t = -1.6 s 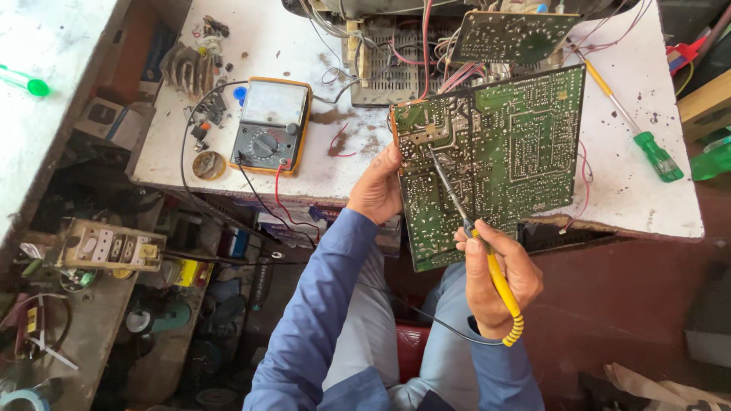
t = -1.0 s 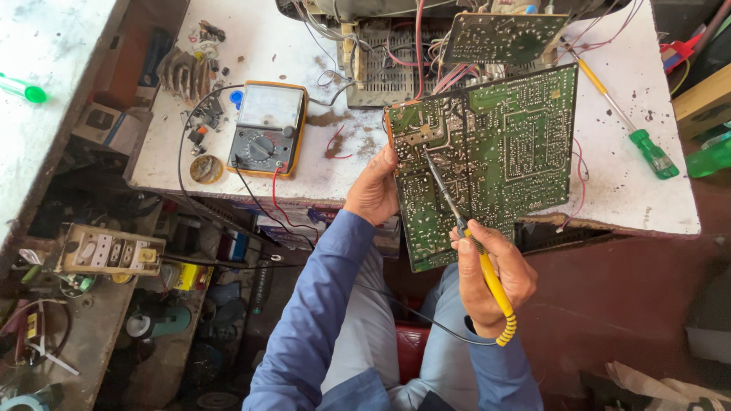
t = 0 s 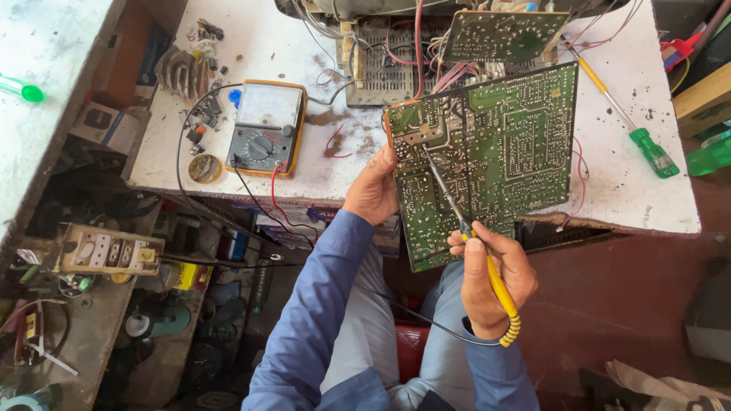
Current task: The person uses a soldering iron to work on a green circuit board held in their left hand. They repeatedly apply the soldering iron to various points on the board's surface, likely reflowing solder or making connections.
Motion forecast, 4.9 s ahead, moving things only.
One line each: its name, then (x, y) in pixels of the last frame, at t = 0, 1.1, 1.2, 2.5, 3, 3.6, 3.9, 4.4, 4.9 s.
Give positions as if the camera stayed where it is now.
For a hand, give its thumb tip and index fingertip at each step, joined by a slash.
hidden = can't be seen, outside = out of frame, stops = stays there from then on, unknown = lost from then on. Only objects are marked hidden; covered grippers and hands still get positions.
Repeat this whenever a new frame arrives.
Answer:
yellow-handled soldering iron: (471, 236) (515, 250) (491, 241) (452, 234) (450, 234) (451, 234) (452, 235) (455, 233) (614, 260)
right hand: (475, 241)/(476, 224) (536, 255)/(527, 240) (505, 247)/(500, 229) (461, 242)/(461, 223) (448, 241)/(455, 225) (449, 240)/(457, 224) (451, 240)/(458, 223) (464, 235)/(463, 221) (640, 260)/(620, 255)

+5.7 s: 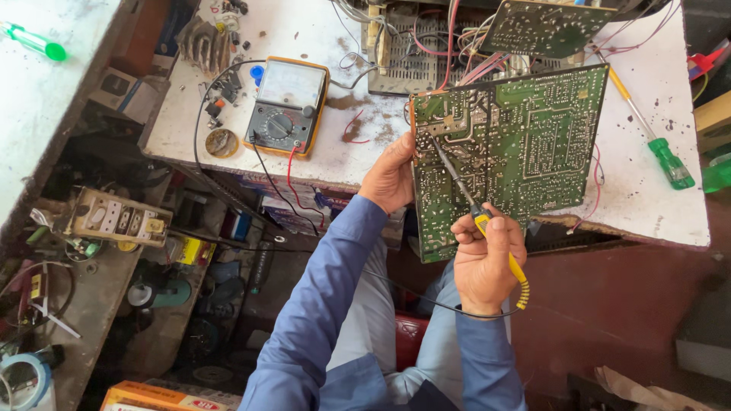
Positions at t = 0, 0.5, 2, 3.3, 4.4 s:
large green circuit board: (505, 155) (507, 155) (507, 154) (495, 142) (510, 152)
yellow-handled soldering iron: (482, 221) (474, 225) (471, 228) (625, 287) (483, 222)
left hand: (409, 136)/(440, 127) (410, 136)/(440, 126) (410, 135)/(441, 126) (413, 123)/(436, 105) (418, 135)/(445, 122)
right hand: (499, 222)/(489, 210) (495, 226)/(480, 214) (471, 237)/(480, 220) (644, 290)/(625, 282) (487, 228)/(491, 211)

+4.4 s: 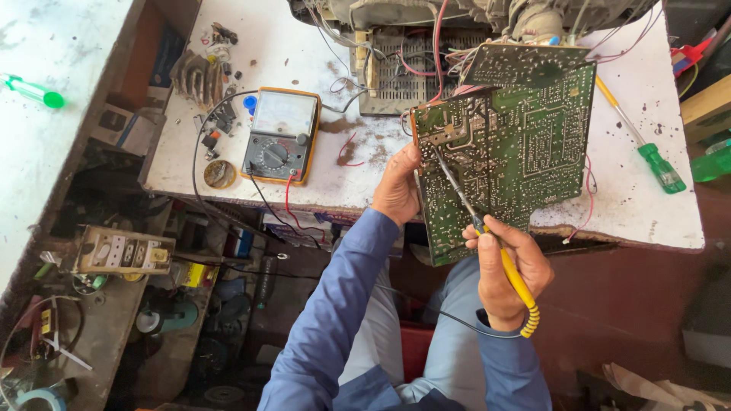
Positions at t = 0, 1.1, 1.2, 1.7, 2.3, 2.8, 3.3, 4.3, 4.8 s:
large green circuit board: (504, 160) (491, 159) (485, 154) (471, 153) (484, 175) (493, 164) stops
yellow-handled soldering iron: (483, 231) (540, 263) (589, 274) (624, 285) (299, 216) (249, 193) (458, 228) (472, 230) (466, 234)
left hand: (414, 150)/(439, 135) (407, 154)/(426, 123) (402, 146)/(418, 125) (394, 143)/(416, 128) (425, 150)/(438, 147) (430, 152)/(438, 150) (406, 155)/(427, 140) stops
right hand: (487, 236)/(491, 219) (566, 270)/(547, 254) (611, 280)/(590, 267) (647, 292)/(629, 276) (289, 216)/(288, 204) (227, 193)/(232, 182) (477, 227)/(460, 212) (491, 232)/(478, 220) (482, 237)/(473, 223)

